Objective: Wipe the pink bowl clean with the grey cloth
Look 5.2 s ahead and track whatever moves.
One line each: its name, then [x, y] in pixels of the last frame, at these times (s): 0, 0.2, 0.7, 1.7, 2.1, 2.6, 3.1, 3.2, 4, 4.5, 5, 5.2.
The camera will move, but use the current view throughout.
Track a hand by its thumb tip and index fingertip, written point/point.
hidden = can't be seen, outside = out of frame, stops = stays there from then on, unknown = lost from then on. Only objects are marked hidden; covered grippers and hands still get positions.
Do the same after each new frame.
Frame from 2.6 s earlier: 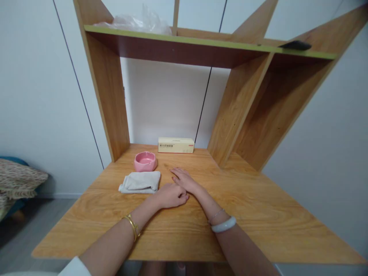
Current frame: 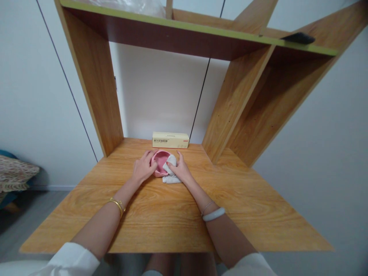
grey cloth: [171, 171] [171, 172] [172, 170] [176, 172] [176, 174] [176, 177] [175, 177] [175, 177] [173, 176] [173, 172] [173, 176] [173, 177]
left hand: [155, 161]/[158, 150] [159, 161]/[161, 150] [158, 161]/[160, 150] [159, 166]/[160, 154] [158, 166]/[162, 157] [165, 164]/[157, 152] [160, 169]/[162, 153] [160, 168]/[162, 153] [154, 159]/[155, 153] [155, 161]/[156, 152] [158, 165]/[160, 152] [159, 165]/[160, 153]
right hand: [168, 164]/[176, 152] [170, 164]/[176, 152] [173, 160]/[180, 149] [173, 162]/[177, 151] [173, 164]/[176, 150] [178, 162]/[181, 150] [173, 162]/[179, 151] [173, 162]/[178, 152] [168, 161]/[173, 154] [172, 158]/[180, 148] stops

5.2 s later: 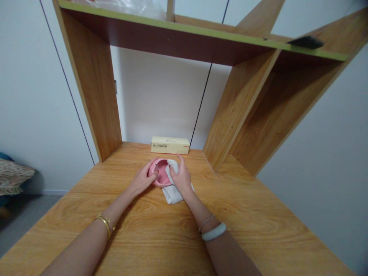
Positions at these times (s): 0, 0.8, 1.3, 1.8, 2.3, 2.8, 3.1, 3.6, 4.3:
left hand: [156, 173]/[158, 159] [163, 173]/[157, 162] [163, 175]/[158, 159] [161, 173]/[156, 159] [163, 173]/[155, 157] [160, 173]/[152, 155] [158, 175]/[155, 156] [164, 173]/[154, 158] [157, 176]/[157, 159]

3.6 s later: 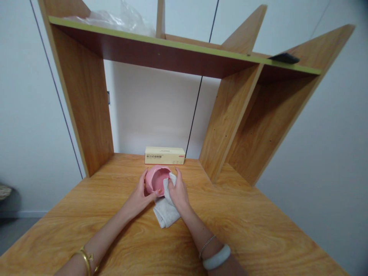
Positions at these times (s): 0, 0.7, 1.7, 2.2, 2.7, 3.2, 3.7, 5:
pink bowl: [158, 181] [155, 186] [156, 180] [156, 183] [155, 188] [156, 189] [154, 189] [154, 194]
grey cloth: [167, 205] [168, 207] [166, 203] [167, 204] [167, 206] [167, 207] [168, 203] [163, 216]
left hand: [158, 188]/[147, 170] [150, 191]/[150, 171] [153, 186]/[150, 172] [154, 186]/[150, 173] [153, 190]/[147, 177] [153, 193]/[147, 177] [150, 192]/[148, 177] [142, 189]/[143, 186]
right hand: [171, 181]/[175, 168] [167, 181]/[175, 168] [168, 177]/[176, 165] [169, 178]/[175, 168] [168, 183]/[175, 174] [169, 184]/[176, 175] [166, 180]/[172, 169] [173, 193]/[180, 188]

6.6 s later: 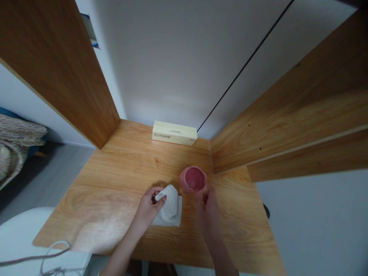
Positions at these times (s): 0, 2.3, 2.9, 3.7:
grey cloth: [168, 207] [193, 208] stops
left hand: [166, 197]/[165, 193] [175, 206]/[180, 196] [186, 218]/[189, 208] [150, 198]/[148, 182]

